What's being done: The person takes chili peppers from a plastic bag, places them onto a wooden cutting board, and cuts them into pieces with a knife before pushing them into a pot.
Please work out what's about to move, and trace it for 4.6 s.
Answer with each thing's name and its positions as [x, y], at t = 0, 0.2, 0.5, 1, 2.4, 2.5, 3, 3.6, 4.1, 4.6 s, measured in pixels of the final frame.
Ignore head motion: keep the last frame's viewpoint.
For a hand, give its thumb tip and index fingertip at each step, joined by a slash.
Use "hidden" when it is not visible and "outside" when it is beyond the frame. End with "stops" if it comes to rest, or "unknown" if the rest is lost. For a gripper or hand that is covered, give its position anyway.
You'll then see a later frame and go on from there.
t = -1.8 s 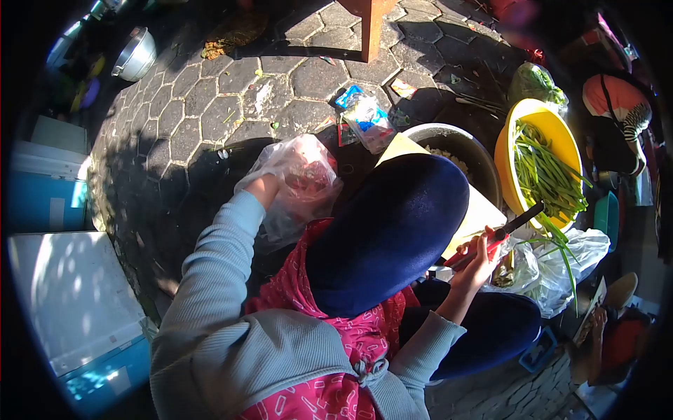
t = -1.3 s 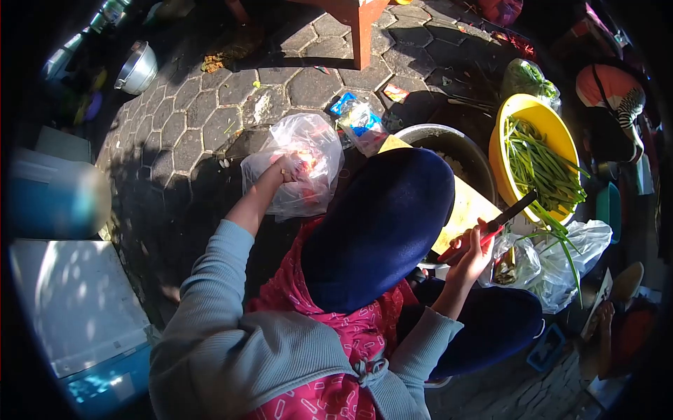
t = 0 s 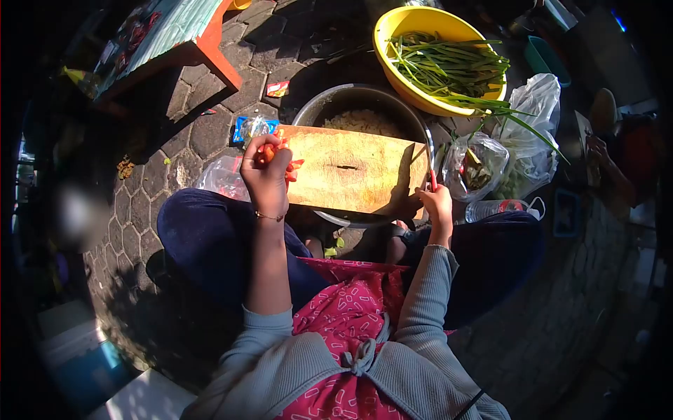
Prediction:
red-handled knife: [432, 171] [431, 171] [422, 175] [428, 142] [454, 174] [455, 176] [440, 169] [431, 162] [410, 157] [410, 155]
wooden cutting board: [351, 170] [350, 171] [348, 171] [345, 152] [365, 164] [365, 164] [362, 161] stops
handful of red chili peppers: [278, 157] [276, 165] [271, 168] [241, 170] [332, 152] [333, 158] [329, 161] [324, 157] [322, 157] [326, 161]
left hand: [288, 150]/[279, 143] [285, 156]/[275, 148] [278, 157]/[269, 152] [242, 160]/[235, 155] [345, 158]/[335, 145] [347, 164]/[339, 152] [351, 167]/[342, 155] [354, 171]/[344, 146] [360, 191]/[352, 160] [367, 207]/[362, 205]
right hand: [421, 193]/[431, 193] [418, 192]/[431, 192] [409, 195]/[426, 192] [392, 172]/[402, 169] [441, 189]/[445, 184] [443, 190]/[447, 184] [435, 188]/[440, 174] [429, 182]/[438, 171] [411, 183]/[417, 169] [410, 181]/[415, 169]

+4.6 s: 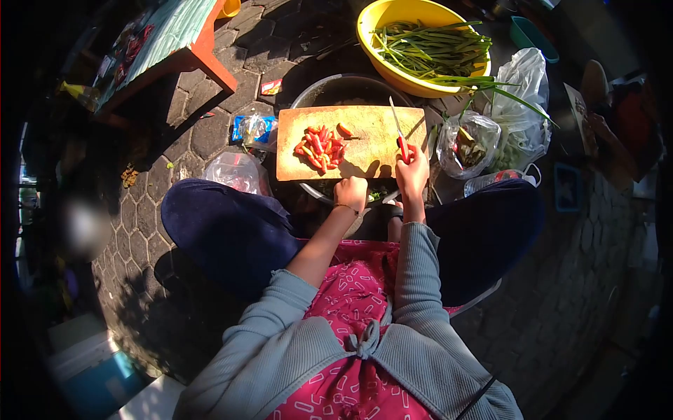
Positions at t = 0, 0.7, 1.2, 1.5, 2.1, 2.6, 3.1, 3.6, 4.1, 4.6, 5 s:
red-handled knife: [401, 134] [399, 145] [389, 167] [384, 169] [383, 180] [383, 173] [380, 170] [385, 179] [379, 176] [388, 170] [384, 170]
left hand: [364, 189]/[359, 188] [373, 165]/[367, 162] [378, 155]/[376, 155] [379, 157]/[378, 157] [377, 157]/[375, 161] [374, 160]/[373, 158] [373, 159]/[373, 158] [366, 150]/[365, 149] [356, 134]/[348, 134] [366, 148]/[364, 147] [377, 163]/[377, 158]
right hand: [403, 160]/[407, 148] [396, 161]/[401, 162] [388, 180]/[395, 184] [384, 182]/[390, 185] [383, 198]/[389, 200] [383, 188]/[389, 190] [378, 190]/[384, 191] [385, 197]/[389, 202] [380, 191]/[385, 194] [387, 185]/[390, 189] [383, 183]/[389, 187]

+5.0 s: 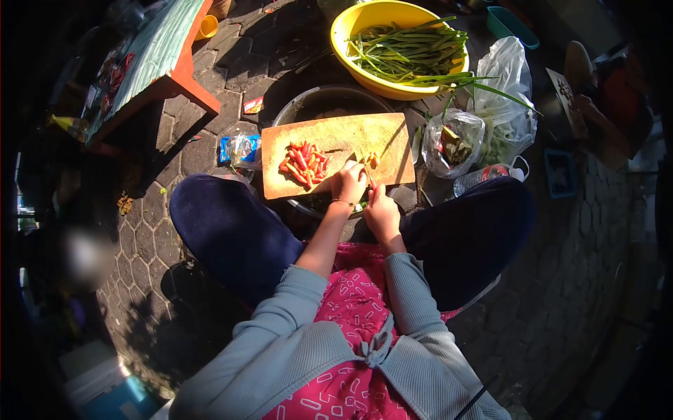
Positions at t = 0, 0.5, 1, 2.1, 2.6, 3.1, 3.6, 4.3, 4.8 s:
red-handled knife: [370, 178] [370, 179] [375, 192] [369, 195] [369, 195] [376, 183] [368, 184] [362, 181] [368, 194]
left hand: [363, 172]/[362, 167] [363, 170]/[364, 169] [361, 169]/[362, 168] [360, 169]/[359, 168] [330, 160]/[330, 158] [346, 163]/[343, 162] [356, 171]/[357, 168] [355, 170]/[356, 169] [334, 161]/[336, 157]
right hand: [370, 191]/[376, 195] [369, 192]/[375, 194] [375, 206]/[381, 210] [367, 206]/[374, 207] [370, 208]/[376, 211] [374, 197]/[380, 202] [368, 197]/[374, 201] [361, 196]/[368, 198] [367, 209]/[374, 213]

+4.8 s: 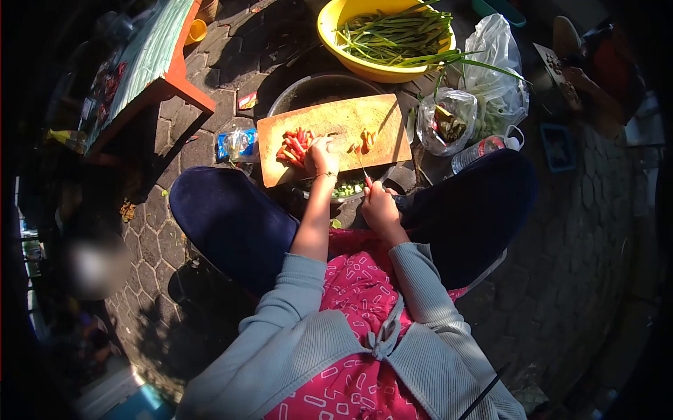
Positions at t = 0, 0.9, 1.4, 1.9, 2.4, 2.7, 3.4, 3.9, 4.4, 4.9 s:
red-handled knife: [366, 174] [364, 163] [362, 165] [359, 166] [366, 184] [367, 179] [364, 164] [363, 167] [359, 166] [356, 164]
left hand: [330, 145]/[332, 141] [348, 153]/[345, 152] [351, 154]/[351, 152] [351, 156]/[350, 154] [346, 150]/[345, 149] [307, 155]/[309, 154] [332, 157]/[329, 155] [343, 153]/[343, 151] stops
right hand: [366, 189]/[373, 192] [364, 175]/[369, 180] [363, 177]/[370, 181] [358, 178]/[365, 181] [364, 196]/[370, 200] [368, 188]/[374, 192] [364, 175]/[370, 179] [364, 182]/[371, 185] unknown

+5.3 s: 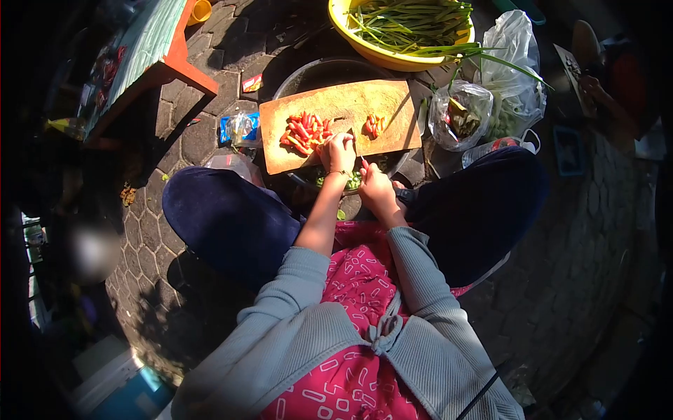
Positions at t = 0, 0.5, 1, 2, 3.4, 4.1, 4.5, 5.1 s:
left hand: [350, 140]/[350, 141] [323, 139]/[322, 138] [325, 147]/[327, 149] [354, 142]/[353, 139] [336, 138]/[336, 135] [332, 134]/[330, 138] [354, 141]/[353, 141] [350, 143]/[350, 139]

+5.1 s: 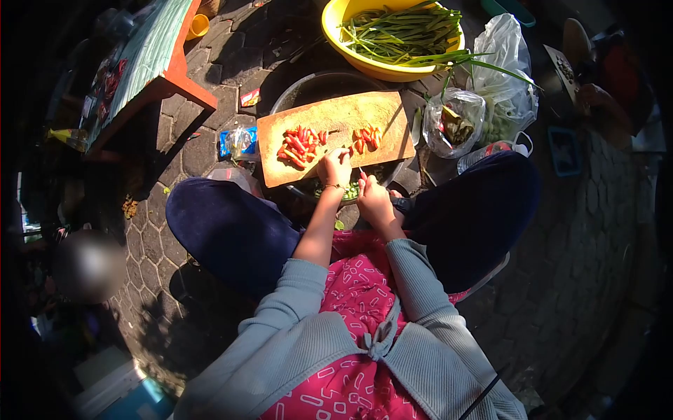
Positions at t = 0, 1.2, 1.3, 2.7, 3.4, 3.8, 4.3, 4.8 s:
left hand: [346, 154]/[345, 151] [331, 138]/[328, 139] [329, 139]/[328, 143] [349, 151]/[348, 152] [324, 136]/[323, 135] [345, 145]/[343, 143] [347, 154]/[345, 153] [347, 149]/[344, 146]

